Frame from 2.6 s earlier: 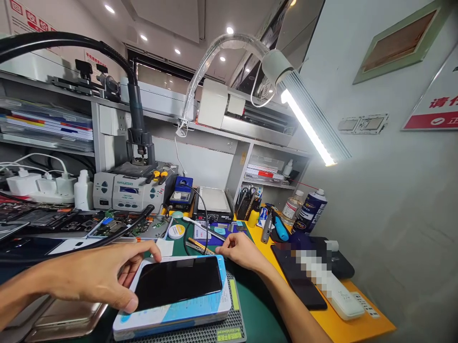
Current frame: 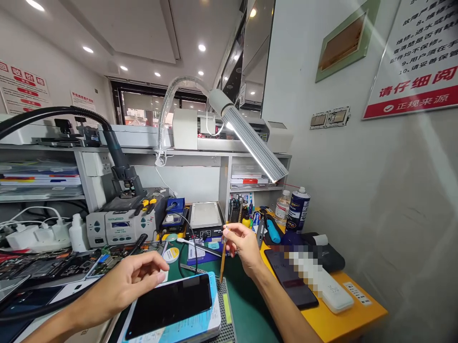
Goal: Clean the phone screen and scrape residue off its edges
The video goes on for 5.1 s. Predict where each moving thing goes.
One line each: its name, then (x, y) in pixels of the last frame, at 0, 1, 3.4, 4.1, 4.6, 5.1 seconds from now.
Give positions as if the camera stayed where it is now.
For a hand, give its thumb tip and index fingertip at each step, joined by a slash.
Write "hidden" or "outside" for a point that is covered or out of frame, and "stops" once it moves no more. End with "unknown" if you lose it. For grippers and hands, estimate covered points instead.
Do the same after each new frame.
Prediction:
gold-handled scalpel: (223, 258) (168, 245) (146, 227) (147, 228) (147, 235) (148, 235)
silver blade sleeve: hidden (181, 229) (225, 225) (211, 238) (199, 249) (198, 245)
right hand: (223, 229)/(224, 229) (187, 219)/(189, 225) (219, 216)/(214, 221) (204, 231)/(205, 236) (197, 249)/(203, 251) (195, 245)/(198, 246)

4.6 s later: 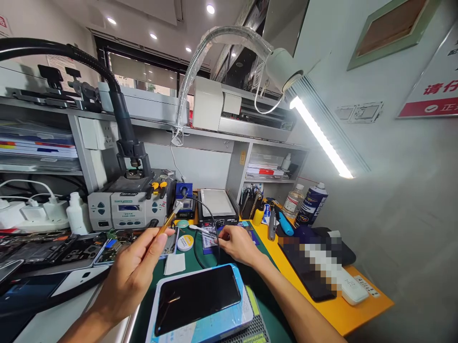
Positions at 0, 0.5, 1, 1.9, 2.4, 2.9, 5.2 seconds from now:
black smartphone: (198, 297) (198, 297) (198, 297) (198, 297) (198, 297) (202, 290) (153, 240)
gold-handled scalpel: (167, 224) (168, 224) (170, 223) (181, 246) (184, 258) (244, 222) (244, 224)
left hand: (163, 238)/(169, 233) (165, 238)/(170, 234) (165, 239)/(170, 235) (185, 251)/(184, 259) (193, 259)/(188, 272) (178, 314)/(184, 281) (147, 216)/(163, 209)
right hand: (215, 239)/(220, 241) (213, 235)/(215, 235) (211, 239)/(215, 239) (214, 232)/(210, 219) (208, 233)/(201, 228) (222, 221)/(216, 225) (231, 230)/(234, 231)

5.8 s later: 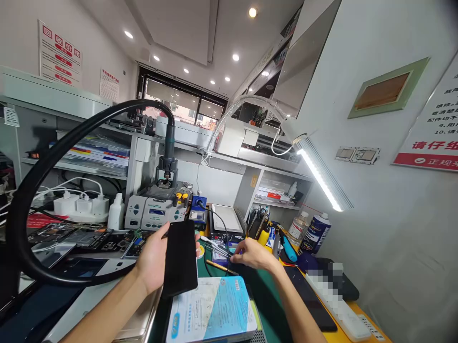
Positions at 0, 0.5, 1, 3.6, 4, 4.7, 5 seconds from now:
black smartphone: (180, 257) (176, 257) (178, 255) (191, 261) (194, 268) (197, 277) (197, 279)
gold-handled scalpel: (222, 268) (222, 268) (222, 268) (259, 260) (236, 225) (235, 233) (235, 232)
left hand: (176, 223)/(197, 230) (176, 219)/(195, 229) (179, 219)/(199, 233) (193, 231)/(209, 248) (193, 233)/(212, 247) (193, 240)/(214, 255) (194, 241)/(215, 256)
right hand: (231, 257)/(235, 255) (202, 209)/(205, 209) unknown

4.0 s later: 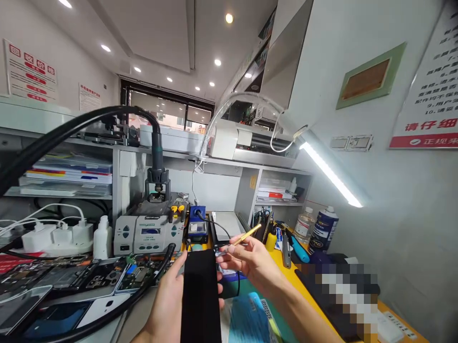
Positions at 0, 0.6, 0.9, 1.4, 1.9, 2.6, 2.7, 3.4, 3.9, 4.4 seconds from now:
black smartphone: (200, 297) (204, 310) stops
gold-handled scalpel: (243, 237) (244, 246) (243, 245) (246, 245) stops
left hand: (195, 252)/(218, 266) (196, 259)/(222, 274) (197, 261)/(223, 274) (195, 263)/(220, 275) (197, 263)/(221, 280) (199, 264)/(221, 276) (203, 261)/(223, 275) (201, 266)/(223, 278) stops
right hand: (229, 248)/(233, 241) (230, 256)/(232, 250) (231, 255)/(232, 248) (230, 257)/(234, 252) (229, 260)/(233, 253) stops

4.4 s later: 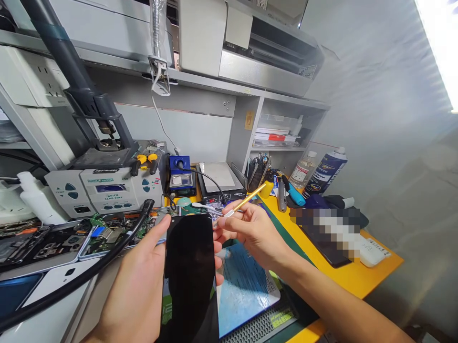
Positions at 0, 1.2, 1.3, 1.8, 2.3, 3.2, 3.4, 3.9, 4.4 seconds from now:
gold-handled scalpel: (244, 201) (243, 205) (242, 205) (241, 206) (240, 207) stops
left hand: (179, 226)/(213, 235) (182, 224)/(212, 236) (182, 224)/(210, 236) (181, 226)/(203, 223) (178, 222)/(204, 223) (173, 222)/(195, 215) (178, 220)/(208, 218) (176, 224)/(198, 214) (179, 225)/(203, 218)
right hand: (218, 222)/(225, 212) (216, 229)/(223, 219) (215, 229)/(223, 219) (214, 230)/(222, 220) (212, 236)/(220, 224) (207, 242)/(217, 229) stops

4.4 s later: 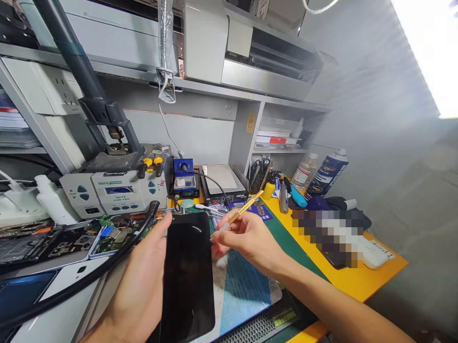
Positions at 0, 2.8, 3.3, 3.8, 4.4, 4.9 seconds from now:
left hand: (184, 225)/(206, 219) (178, 224)/(191, 217) (177, 225)/(183, 212) (183, 226)/(195, 217) unknown
right hand: (211, 239)/(219, 229) (207, 250)/(219, 235) (208, 253)/(218, 239) (213, 238)/(223, 229) (212, 242)/(222, 231) (214, 244)/(222, 232)

